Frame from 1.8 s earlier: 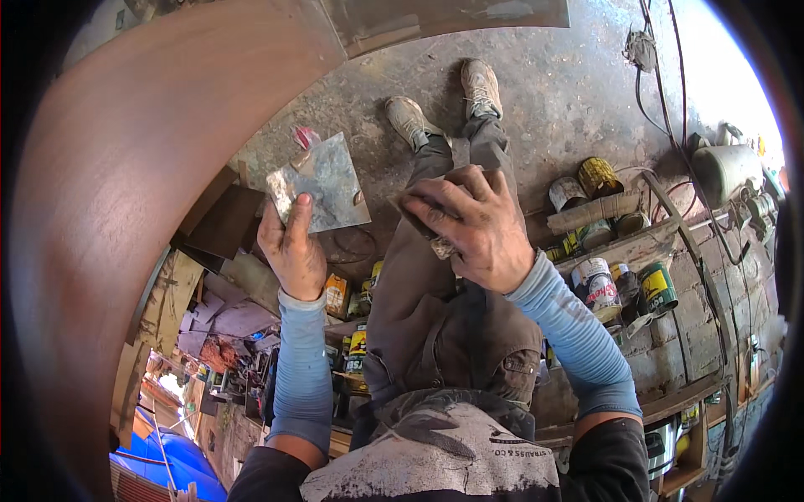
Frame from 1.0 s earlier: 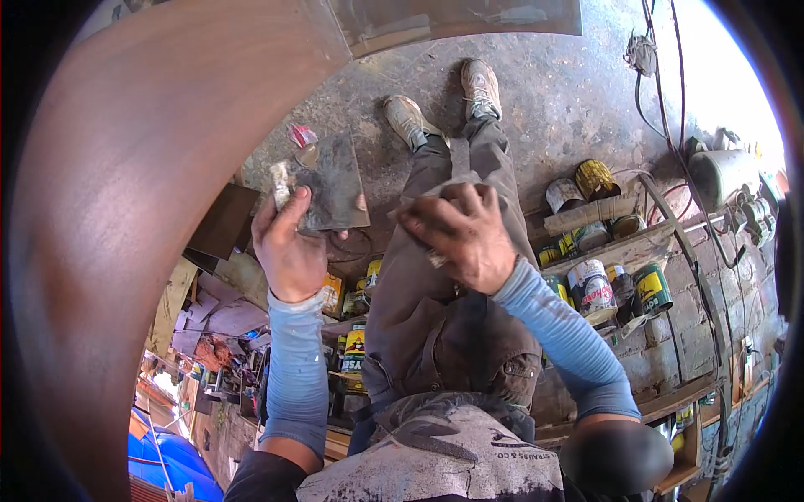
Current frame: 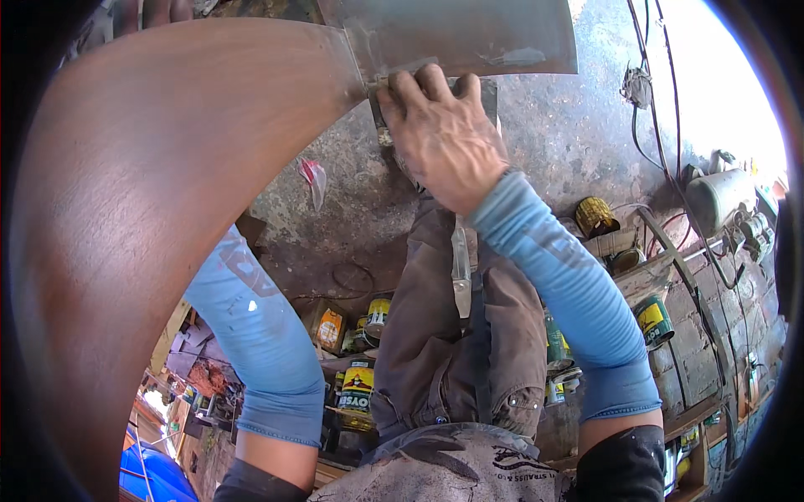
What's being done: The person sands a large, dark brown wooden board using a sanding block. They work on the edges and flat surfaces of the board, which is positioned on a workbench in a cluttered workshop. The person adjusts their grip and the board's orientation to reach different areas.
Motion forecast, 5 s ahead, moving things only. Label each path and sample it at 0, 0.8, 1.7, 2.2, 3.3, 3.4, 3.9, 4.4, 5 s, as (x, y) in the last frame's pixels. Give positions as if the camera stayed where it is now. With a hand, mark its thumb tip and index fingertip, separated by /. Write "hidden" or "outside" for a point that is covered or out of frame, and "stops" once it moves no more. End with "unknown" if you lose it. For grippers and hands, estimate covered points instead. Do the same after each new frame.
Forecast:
dark flat metal scraper blade: (435, 113) (430, 113) (417, 47) (410, 51) (442, 116) (442, 122) (433, 104) (418, 37) (459, 133)
right hand: (405, 127)/(394, 93) (390, 125)/(396, 115) (376, 77)/(380, 73) (388, 62)/(391, 52) (400, 138)/(399, 117) (396, 128)/(398, 108) (393, 122)/(392, 110) (375, 63)/(378, 57) (421, 146)/(413, 110)

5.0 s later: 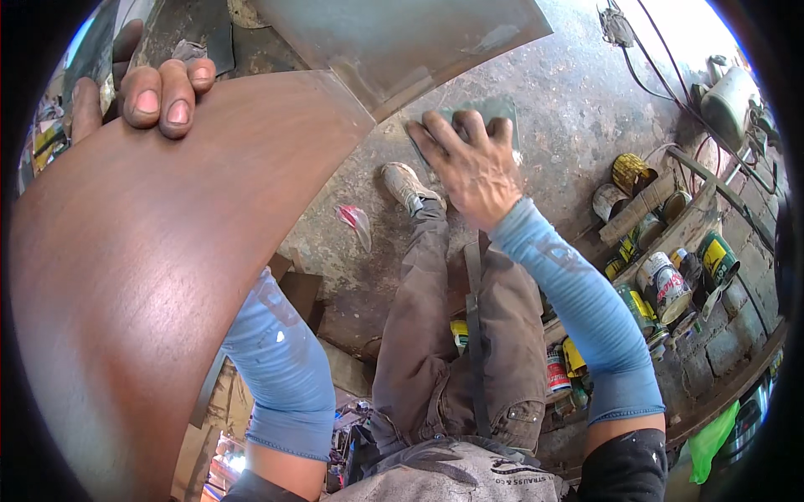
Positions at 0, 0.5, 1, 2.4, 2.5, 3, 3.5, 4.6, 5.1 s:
dark flat metal scraper blade: (467, 133) (416, 40) (426, 65) (418, 190) (404, 183) (359, 145) (367, 139) (355, 168) (330, 174)
left hand: (92, 101)/(150, 27) (88, 110)/(146, 37) (96, 103)/(137, 80) (84, 80)/(116, 86) (84, 71)/(106, 104) unknown
right hand: (437, 157)/(417, 126) (385, 75)/(363, 60) (411, 90)/(389, 78) (404, 210)/(405, 173) (389, 204)/(394, 163) (335, 163)/(369, 130) (361, 150)/(379, 123) (342, 188)/(369, 146) (334, 193)/(352, 147)

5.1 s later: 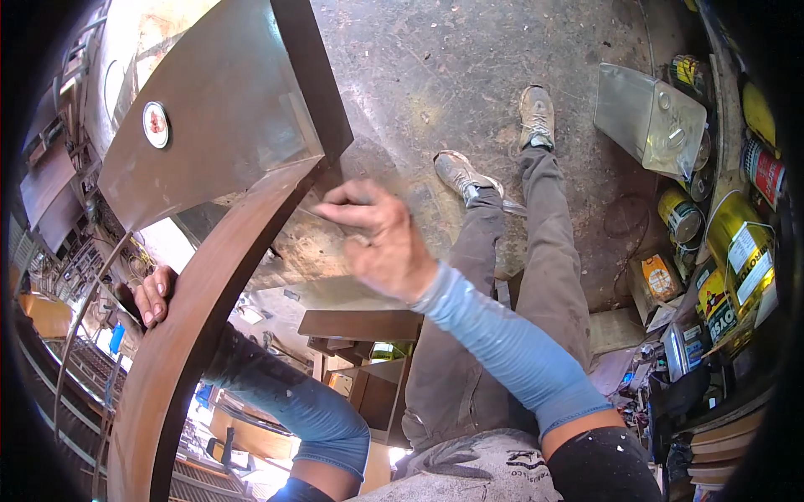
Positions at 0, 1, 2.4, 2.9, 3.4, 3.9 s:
square metal scraper with a blob of brown putty: (121, 297) (119, 301) (115, 281) (127, 300) (131, 300) (132, 309)
dark flat metal scraper blade: (334, 222) (330, 154) (341, 161) (452, 203) (417, 138) (307, 39)
left hand: (126, 315)/(146, 324) (136, 320)/(125, 288) (111, 275)/(126, 301) (118, 287)/(131, 281) (123, 285)/(145, 312) (125, 304)/(139, 311)
right hand: (357, 228)/(323, 191) (341, 140)/(303, 145) (355, 184)/(339, 153) (455, 228)/(442, 193) (430, 162)/(415, 122) (313, 64)/(285, 33)

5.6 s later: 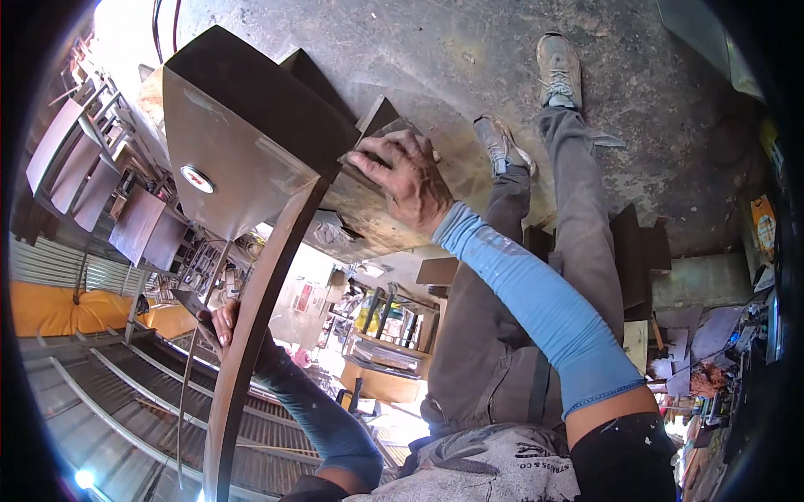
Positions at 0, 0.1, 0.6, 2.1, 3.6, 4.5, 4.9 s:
square metal scraper with a blob of brown putty: (192, 305) (193, 306) (190, 308) (318, 277) (276, 288) (260, 270) (235, 241)
dark flat metal scraper blade: (383, 151) (378, 154) (385, 155) (499, 253) (303, 289) (283, 285) (322, 281)
left hand: (206, 320)/(219, 343) (205, 319)/(221, 340) (198, 317)/(215, 337) (324, 281)/(333, 263) (274, 291)/(267, 277) (258, 274)/(253, 259) (233, 247)/(234, 236)
right hand: (387, 180)/(352, 156) (384, 190)/(346, 164) (404, 176)/(380, 148) (511, 266)/(490, 247) (326, 300)/(296, 291) (300, 293)/(276, 285) (328, 288)/(317, 277)

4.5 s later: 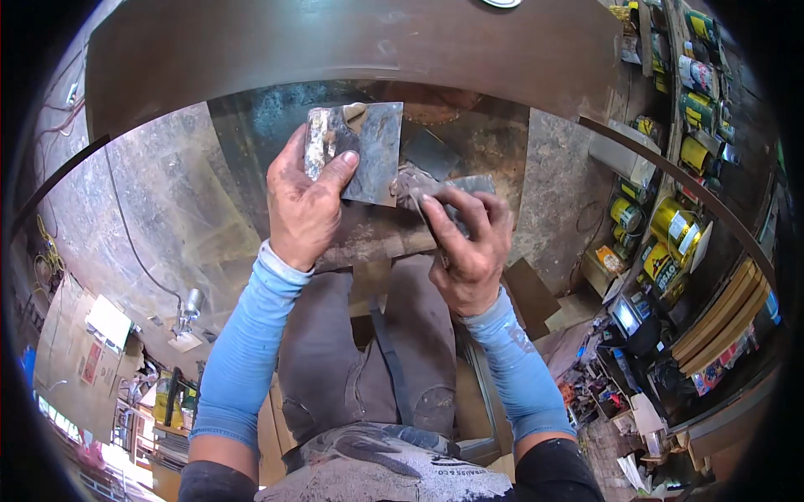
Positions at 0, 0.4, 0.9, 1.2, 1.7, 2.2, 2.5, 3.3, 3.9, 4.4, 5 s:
square metal scraper with a blob of brown putty: (357, 152) (341, 59) (401, 13) (406, 10) (411, 0) outside (414, 1) outside outside outside (408, 8)
dark flat metal scraper blade: (455, 201) (490, 224) (583, 192) (582, 160) (589, 154) (585, 154) (589, 153) (595, 172) (593, 159) (593, 145) (500, 289)
left hand: (355, 157)/(343, 123) (335, 61)/(324, 53) (390, 4)/outside (397, 6)/outside (405, 5)/outside (414, 7)/outside (411, 8)/outside (414, 6)/outside (412, 7)/outside (414, 5)/outside (405, 13)/outside
right hand: (441, 240)/(426, 198) (490, 238)/(488, 214) (574, 205)/(580, 171) (580, 176)/(582, 148) (578, 165)/(587, 148) (575, 159)/(584, 143) (574, 156)/(582, 142) (575, 166)/(582, 156) (576, 157)/(586, 140) (579, 152)/(584, 141) (489, 300)/(513, 269)

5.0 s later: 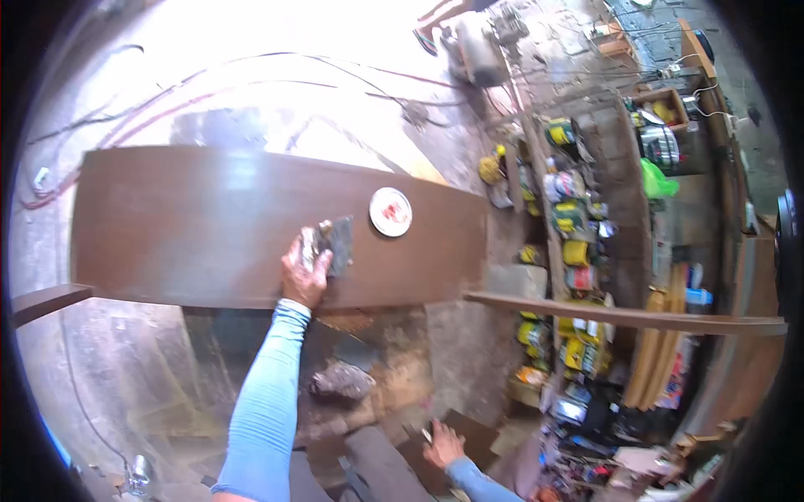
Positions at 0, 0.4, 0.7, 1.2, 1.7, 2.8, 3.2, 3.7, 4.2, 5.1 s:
square metal scraper with a blob of brown putty: (329, 247) (251, 414) (243, 493) outside outside outside outside outside (226, 498) (389, 210)
dark flat metal scraper blade: (430, 437) (441, 434) (455, 425) (447, 422) (395, 369) (350, 284) (358, 266) (364, 319) (409, 471) (408, 475)
left hand: (327, 253)/(315, 233) (247, 419)/(241, 416) (245, 499)/(239, 494) outside/(250, 501) outside outside outside outside outside/(227, 501) (388, 225)/(375, 211)
right hand: (423, 447)/(436, 420) (437, 444)/(445, 422) (452, 430)/(454, 415) (454, 434)/(444, 412) (398, 386)/(383, 357) (355, 297)/(330, 275) (357, 285)/(331, 261) (365, 329)/(353, 293) (414, 474)/(411, 463) (413, 485)/(411, 472)

